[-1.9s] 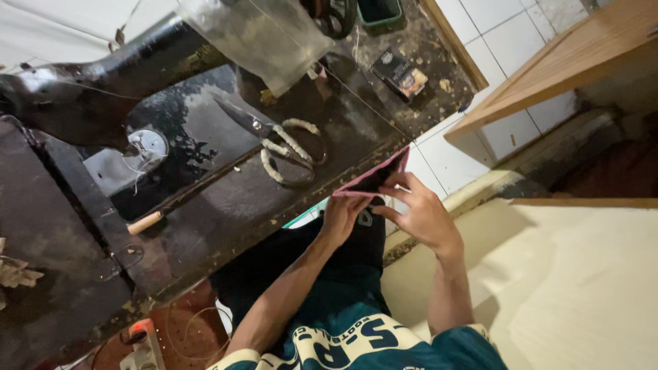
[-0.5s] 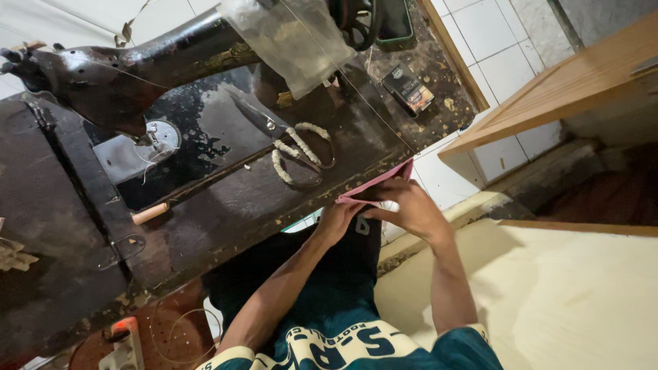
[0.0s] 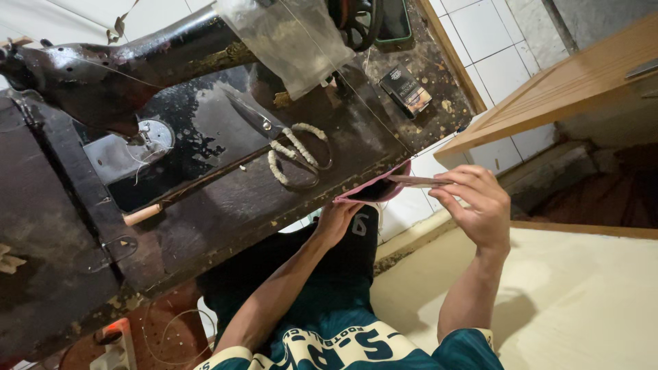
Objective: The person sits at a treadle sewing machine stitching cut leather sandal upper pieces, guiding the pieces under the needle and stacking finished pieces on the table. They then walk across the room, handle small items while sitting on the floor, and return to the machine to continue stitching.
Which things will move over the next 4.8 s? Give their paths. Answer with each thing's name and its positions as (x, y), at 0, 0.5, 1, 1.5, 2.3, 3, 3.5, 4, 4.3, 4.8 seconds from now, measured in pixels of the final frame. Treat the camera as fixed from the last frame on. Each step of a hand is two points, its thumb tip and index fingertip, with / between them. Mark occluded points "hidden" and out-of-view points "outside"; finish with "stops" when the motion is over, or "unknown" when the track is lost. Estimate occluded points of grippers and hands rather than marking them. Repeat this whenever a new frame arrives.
pink fabric pouch: (374, 187) (374, 186) (371, 188) (366, 183) (374, 163) stops
flat metal blade: (419, 181) (383, 189) hidden hidden hidden hidden hidden hidden hidden hidden
left hand: (354, 192)/(355, 199) (352, 190)/(356, 183) (374, 192)/(374, 179) (373, 204)/(373, 206) (423, 205)/(404, 206) (575, 89)/(543, 88) (560, 37)/(529, 46) outside outside outside
right hand: (430, 191)/(437, 184) (400, 196)/(401, 187) (380, 198)/(382, 191) (359, 205)/(355, 194) (453, 175)/(440, 163) (615, 67)/(545, 66) (595, 67)/(510, 43) outside outside outside

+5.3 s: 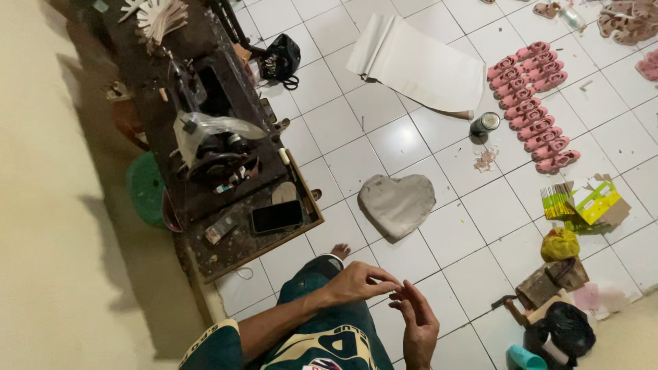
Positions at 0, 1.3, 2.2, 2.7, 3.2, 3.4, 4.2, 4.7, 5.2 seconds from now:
left hand: (394, 288)/(397, 284) (512, 31)/(507, 35) outside outside outside outside outside outside outside
right hand: (404, 298)/(407, 281) (526, 47)/(514, 34) outside outside outside outside outside outside outside

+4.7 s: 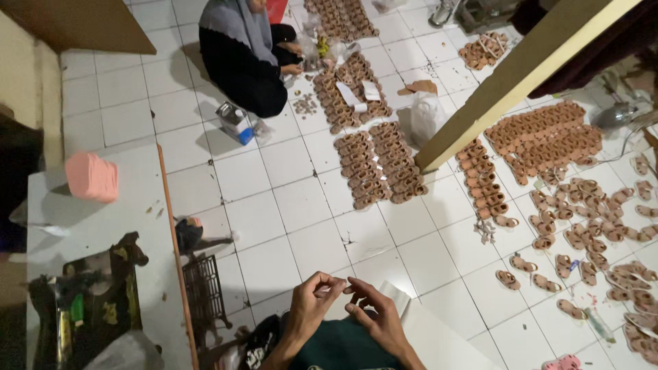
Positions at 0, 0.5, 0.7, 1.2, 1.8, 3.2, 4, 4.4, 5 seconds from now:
left hand: (342, 285)/(340, 284) (315, 222)/(312, 222) (301, 183)/(297, 185) (263, 137)/(257, 137) outside outside outside outside outside
right hand: (348, 306)/(349, 278) (318, 226)/(316, 224) (308, 192)/(305, 187) (269, 143)/(268, 149) (217, 367)/(218, 366) outside outside outside outside

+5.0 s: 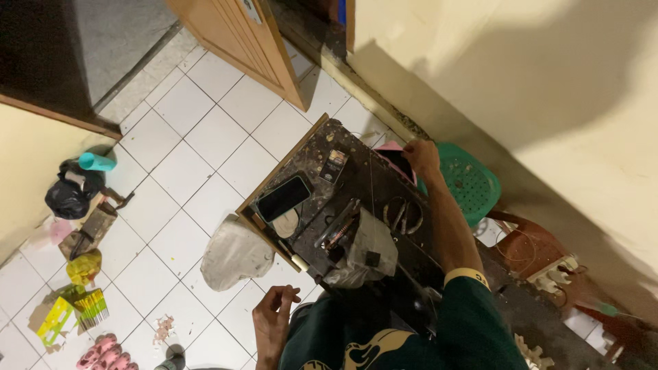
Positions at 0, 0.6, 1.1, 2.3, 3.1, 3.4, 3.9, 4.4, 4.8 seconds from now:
pink fabric pouch: (396, 161) (385, 155) (389, 154) (392, 158) (389, 180) (389, 180) hidden hidden hidden
left hand: (288, 288)/(292, 294) (288, 288)/(293, 293) (286, 283)/(290, 289) (299, 290)/(294, 280) outside outside outside outside outside
right hand: (399, 151)/(403, 147) (371, 138)/(361, 145) (382, 154)/(384, 151) (387, 164)/(391, 159) outside outside outside outside outside

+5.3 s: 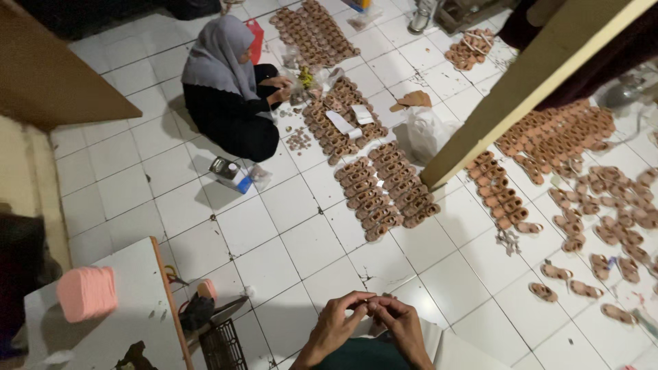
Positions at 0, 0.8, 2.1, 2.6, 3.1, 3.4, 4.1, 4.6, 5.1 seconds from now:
left hand: (368, 305)/(371, 298) (477, 228)/(471, 226) (607, 145)/(600, 143) (644, 93)/(636, 92) (542, 72)/(534, 67) (500, 90)/(494, 88) outside outside outside
right hand: (375, 306)/(370, 305) (468, 237)/(460, 238) (621, 157)/(608, 158) (614, 130)/(606, 139) (573, 63)/(566, 71) (545, 41)/(540, 50) outside outside outside

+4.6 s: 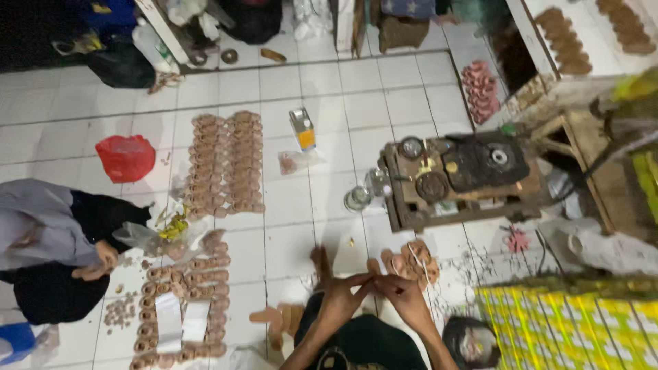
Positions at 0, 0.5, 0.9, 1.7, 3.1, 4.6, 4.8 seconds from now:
left hand: (369, 280)/(371, 268) (304, 188)/(304, 190) (280, 174)/(281, 175) (343, 77)/(341, 77) (359, 45)/(361, 50) (353, 79)/(358, 84) (347, 85)/(350, 89)
right hand: (379, 281)/(375, 277) (321, 194)/(318, 196) (297, 174)/(295, 180) (350, 113)/(346, 104) (373, 75)/(370, 77) (350, 95)/(351, 99) (342, 95)/(343, 100)

